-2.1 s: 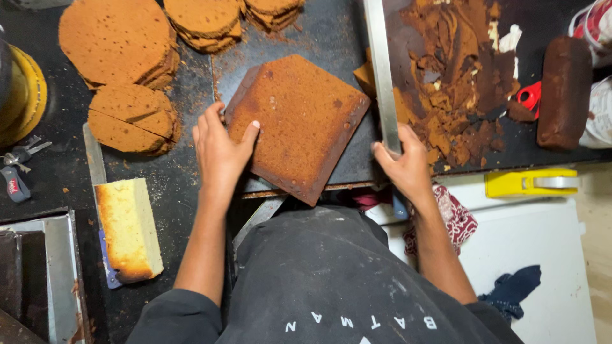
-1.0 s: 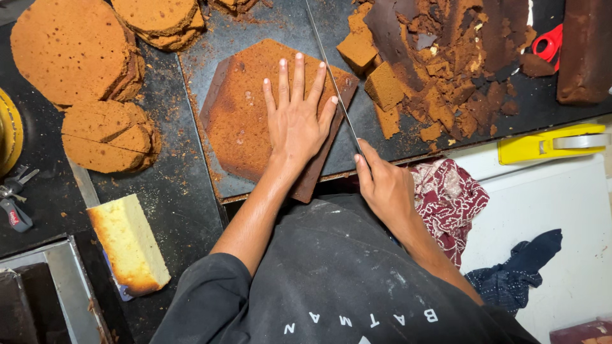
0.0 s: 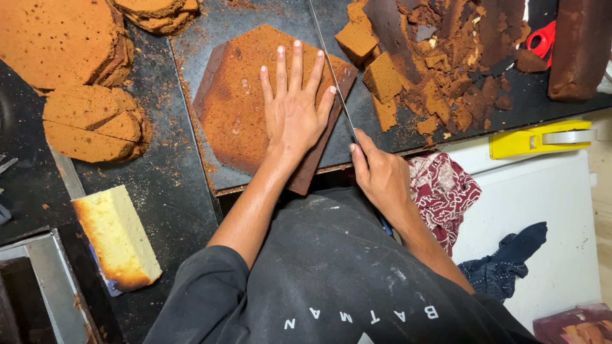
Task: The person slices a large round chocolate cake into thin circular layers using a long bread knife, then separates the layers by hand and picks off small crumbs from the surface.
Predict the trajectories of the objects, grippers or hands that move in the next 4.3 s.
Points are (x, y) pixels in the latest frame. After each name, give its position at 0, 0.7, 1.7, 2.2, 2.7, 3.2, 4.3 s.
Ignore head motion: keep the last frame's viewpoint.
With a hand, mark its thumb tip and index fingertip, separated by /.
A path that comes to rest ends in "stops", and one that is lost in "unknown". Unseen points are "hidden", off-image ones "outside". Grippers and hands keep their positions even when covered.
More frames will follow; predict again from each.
large chocolate sponge cake: (270, 105) (269, 101) (267, 99) (286, 113) (278, 110) (274, 123) (267, 111)
long bread knife with blue handle: (334, 76) (334, 79) (341, 105) (370, 74) (375, 36) (345, 54) (323, 73)
triangular chocolate cake offcut: hidden hidden hidden (366, 61) (362, 46) (344, 10) (344, 10)
left hand: (333, 90)/(320, 52) (331, 87)/(319, 50) (332, 85)/(320, 48) (243, 68)/(203, 44) (240, 145)/(200, 116) (246, 106)/(203, 78) (321, 81)/(291, 46)
right hand: (354, 147)/(357, 130) (351, 144)/(354, 128) (354, 157)/(356, 143) (357, 147)/(371, 144) (378, 109)/(380, 101) (348, 116)/(349, 104) (371, 131)/(365, 112)

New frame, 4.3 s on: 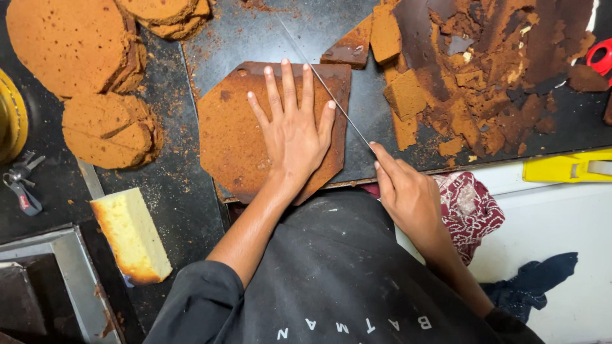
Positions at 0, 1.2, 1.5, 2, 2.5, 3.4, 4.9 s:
large chocolate sponge cake: (273, 132) (271, 128) (264, 128) (266, 131) (271, 131) (257, 142) (264, 132)
long bread knife with blue handle: (333, 98) (319, 73) (326, 91) (360, 133) (488, 55) (342, 92) (327, 120)
triangular chocolate cake offcut: hidden hidden hidden hidden (354, 53) outside outside
left hand: (331, 105)/(303, 67) (331, 99)/(303, 62) (327, 102)/(299, 64) (329, 102)/(301, 64) (346, 86)/(317, 48) (231, 56)/(194, 25) (319, 119)/(300, 75)
right hand: (377, 164)/(373, 143) (364, 140)/(358, 118) (369, 152)/(363, 131) (396, 193)/(391, 174) (454, 168)/(468, 141) (350, 174)/(358, 166) (353, 198)/(359, 173)

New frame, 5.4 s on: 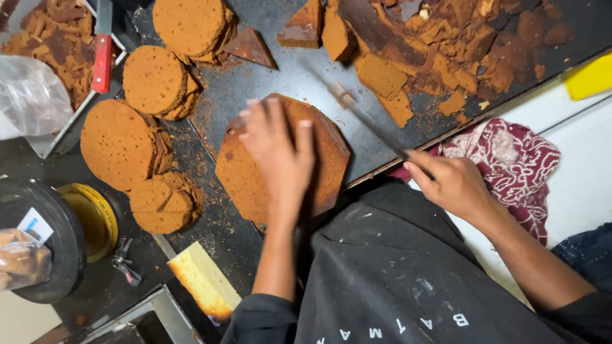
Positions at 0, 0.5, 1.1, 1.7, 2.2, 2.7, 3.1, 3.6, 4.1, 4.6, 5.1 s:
large chocolate sponge cake: (282, 161) (285, 158) (284, 152) (287, 148) (289, 150) (291, 155) (271, 156) (277, 147) (278, 148) (280, 149) (286, 162)
long bread knife with blue handle: (365, 117) (323, 64) (325, 100) (322, 95) (346, 118) (324, 108) (357, 65) (334, 115) (322, 104) (368, 121) (313, 72)
left hand: (302, 122)/(269, 100) (243, 173)/(202, 167) (327, 110)/(303, 84) (327, 110)/(302, 83) (329, 110)/(302, 84) (239, 132)/(207, 125) (273, 171)/(225, 160) (325, 112)/(296, 89) (324, 112)/(294, 89) (326, 113)/(293, 91) (255, 174)/(221, 173)
right hand: (407, 167)/(402, 151) (355, 130)/(354, 118) (384, 162)/(370, 136) (371, 148)/(361, 125) (394, 170)/(383, 147) (370, 169)/(372, 157) (371, 146)/(379, 124) (374, 152)/(366, 132) (371, 147)/(362, 127) (414, 172)/(406, 149) (349, 132)/(348, 119)

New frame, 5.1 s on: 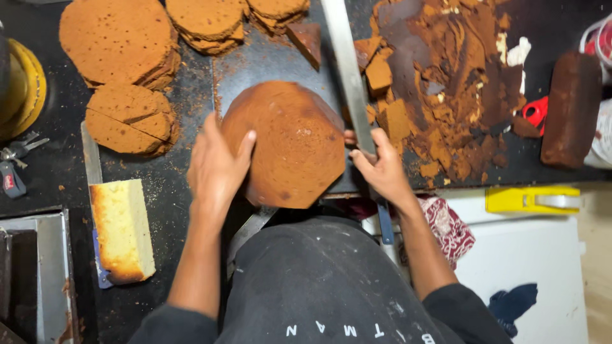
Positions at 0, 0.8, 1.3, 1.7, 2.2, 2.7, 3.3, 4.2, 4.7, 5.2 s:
large chocolate sponge cake: (284, 143) (285, 139) (289, 135) (289, 136) (287, 148) (287, 140) (295, 127) (298, 132) (298, 144) (309, 143)
long bread knife with blue handle: (354, 86) (339, 110) (339, 109) (366, 151) (352, 88) (350, 110) (353, 118) (366, 153) (356, 133) (389, 98)
left hand: (251, 137)/(209, 116) (342, 124)/(323, 92) (343, 121)/(324, 90) (345, 120)/(324, 88) (254, 134)/(219, 118) (349, 125)/(329, 90) (347, 116)/(332, 83) (351, 119)/(336, 85) (263, 94)/(243, 78) (296, 123)/(263, 98)
right hand: (352, 150)/(357, 139) (368, 162)/(367, 143) (365, 159)/(364, 140) (389, 202)/(388, 184) (349, 149)/(353, 148) (374, 167)/(375, 143) (378, 177)/(377, 151) (388, 209)/(385, 186) (369, 195)/(378, 190) (386, 166)/(397, 159)

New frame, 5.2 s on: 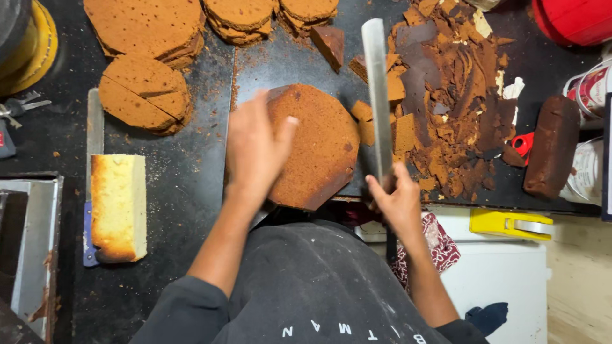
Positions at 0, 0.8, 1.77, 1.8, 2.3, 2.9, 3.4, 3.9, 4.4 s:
large chocolate sponge cake: (302, 146) (297, 138) (301, 134) (301, 134) (305, 140) (302, 138) (294, 134) (299, 128) (307, 123)
long bread knife with blue handle: (381, 115) (357, 135) (361, 160) (361, 163) (375, 146) (375, 112) (354, 127) (355, 119) (360, 135)
left hand: (292, 125)/(262, 96) (351, 134)/(343, 102) (355, 131)/(344, 98) (355, 131)/(345, 98) (311, 99)/(295, 70) (308, 138)/(282, 107) (349, 129)/(340, 100) (352, 124)/(344, 95) (357, 122)/(348, 92)
right hand: (371, 179)/(381, 174) (370, 195)/(371, 180) (375, 208)/(377, 192) (376, 213)/(378, 197) (375, 205)/(383, 199) (376, 173)/(380, 154) (367, 184)/(370, 160) (366, 168)/(368, 148) (368, 175)/(370, 154)

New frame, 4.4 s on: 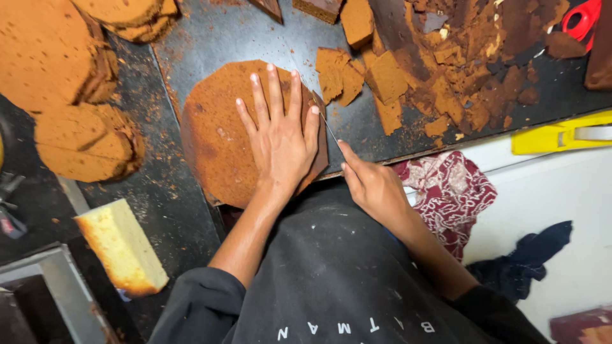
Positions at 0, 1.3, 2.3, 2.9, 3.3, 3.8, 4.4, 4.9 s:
large chocolate sponge cake: (253, 134) (269, 138) (252, 146) (251, 140) (258, 138) (247, 141) (253, 142) (237, 169)
long bread knife with blue handle: (325, 122) (397, 24) (325, 121) (330, 127) (338, 140) (339, 147) (331, 92) (356, 93)
left hand: (314, 111)/(293, 75) (218, 151)/(196, 141) (323, 127)/(302, 90) (321, 123)/(305, 85) (325, 123)/(308, 83) (319, 125)/(300, 85) (224, 191)/(196, 179) (223, 173)/(203, 158)
right hand: (345, 169)/(342, 143) (375, 110)/(384, 98) (355, 186)/(353, 157) (355, 196)/(355, 170) (360, 206)/(359, 179) (362, 205)/(360, 182) (364, 156)/(361, 132) (378, 166)/(382, 143)

